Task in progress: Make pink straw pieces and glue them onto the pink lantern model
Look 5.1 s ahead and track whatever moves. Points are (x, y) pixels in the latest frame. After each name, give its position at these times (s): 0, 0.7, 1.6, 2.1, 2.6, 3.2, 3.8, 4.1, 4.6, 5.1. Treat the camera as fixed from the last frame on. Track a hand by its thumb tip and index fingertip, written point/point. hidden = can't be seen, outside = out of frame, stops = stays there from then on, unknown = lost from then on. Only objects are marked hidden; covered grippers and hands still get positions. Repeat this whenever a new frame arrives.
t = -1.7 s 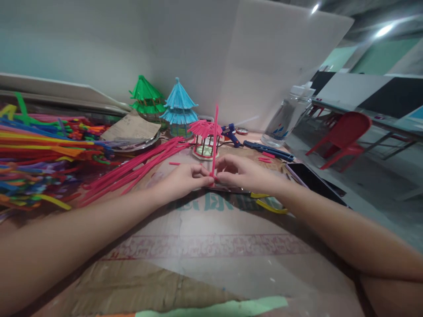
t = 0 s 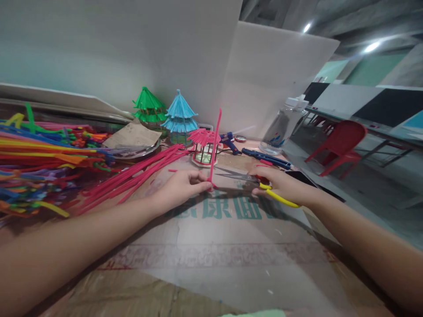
scissors with yellow and red handles: (256, 182) (254, 192) (255, 193) (255, 193) (255, 193) (255, 194) (260, 184) (248, 201) (240, 205) (240, 205)
long pink pipe cleaner: (215, 146) (218, 146) (217, 150) (217, 150) (218, 150) (216, 151) (211, 154) stops
left hand: (213, 185)/(212, 188) (215, 191)/(213, 194) (216, 192)/(214, 197) (216, 190)/(214, 196) (216, 191)/(214, 197) (216, 190)/(214, 195) (212, 183)/(212, 186) (206, 174)/(206, 174) (207, 167)/(204, 175) (209, 168)/(206, 174)
right hand: (252, 193)/(247, 179) (251, 206)/(250, 196) (254, 206)/(251, 197) (254, 206)/(252, 198) (255, 208)/(252, 198) (256, 206)/(252, 198) (256, 199)/(252, 189) (250, 214)/(244, 200) (239, 181)/(233, 177) (203, 161)/(204, 167)

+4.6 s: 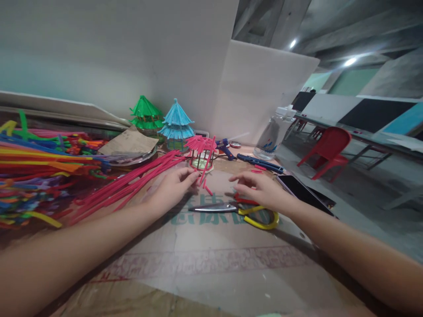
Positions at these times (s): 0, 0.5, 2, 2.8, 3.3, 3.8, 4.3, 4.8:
long pink pipe cleaner: (208, 163) (207, 158) (218, 164) (213, 165) stops
left hand: (204, 173)/(201, 180) (205, 174)/(203, 180) (209, 186)/(207, 196) (210, 191)/(210, 197) (210, 189)/(209, 199) (210, 191)/(209, 200) stops
right hand: (234, 186)/(229, 182) (200, 167)/(201, 173) (208, 180)/(209, 182) (206, 181)/(210, 184) stops

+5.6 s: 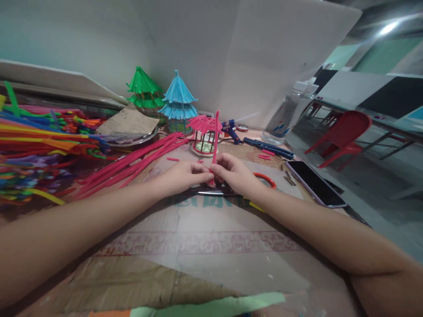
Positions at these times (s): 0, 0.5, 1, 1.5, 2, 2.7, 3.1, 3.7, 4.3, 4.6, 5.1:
scissors with yellow and red handles: (242, 195) (242, 195) (242, 195) (243, 194) (259, 180) (258, 179) (259, 182) (259, 180) (259, 181) (267, 171) (241, 200)
long pink pipe cleaner: (216, 144) (216, 143) (213, 144) (211, 142) (203, 134) (218, 142) (219, 143) (217, 141) (216, 144) (209, 155) (209, 155)
left hand: (214, 176)/(211, 185) (214, 177)/(212, 185) (216, 175)/(213, 184) (215, 172)/(213, 182) (211, 164)/(211, 172) (217, 177)/(215, 185) (217, 178)/(214, 187) (218, 178)/(215, 187) (218, 177)/(215, 186) (215, 172)/(214, 181) (209, 159)/(207, 162)
right hand: (210, 166)/(213, 169) (209, 166)/(213, 169) (226, 172)/(223, 172) (261, 198)/(236, 187) (257, 190)/(248, 182) (257, 194)/(248, 179) (257, 196)/(252, 185) (258, 194)/(252, 185) (259, 193)/(253, 187) (261, 186)/(255, 176) (251, 206)/(232, 194)

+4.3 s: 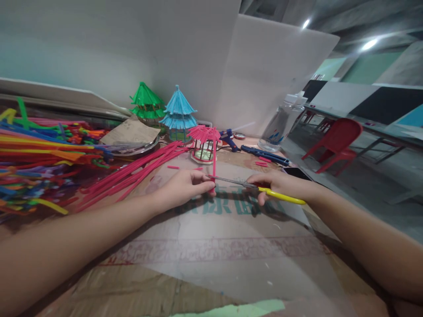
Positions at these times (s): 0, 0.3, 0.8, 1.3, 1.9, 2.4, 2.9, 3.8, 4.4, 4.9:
scissors with yellow and red handles: (256, 188) (263, 178) (239, 206) stops
long pink pipe cleaner: (215, 153) (208, 163) (208, 163) (212, 180) (223, 166) (219, 176) (230, 164) (225, 160) (222, 161) (219, 162)
left hand: (216, 184)/(214, 193) (214, 179)/(213, 188) (208, 167)/(206, 170) (210, 167)/(206, 171) (209, 170)/(208, 174) (211, 172)/(210, 178) (212, 181)/(215, 185) (214, 184)/(212, 188) (216, 186)/(214, 189) (216, 187)/(215, 190)
right hand: (256, 200)/(251, 193) (258, 192)/(252, 183) (249, 213)/(230, 200) (227, 196)/(220, 196) (232, 160)/(231, 163) (210, 187)/(206, 190) (215, 175)/(214, 180) (215, 174)/(215, 175) (213, 175)/(215, 177) (213, 176)/(216, 180)

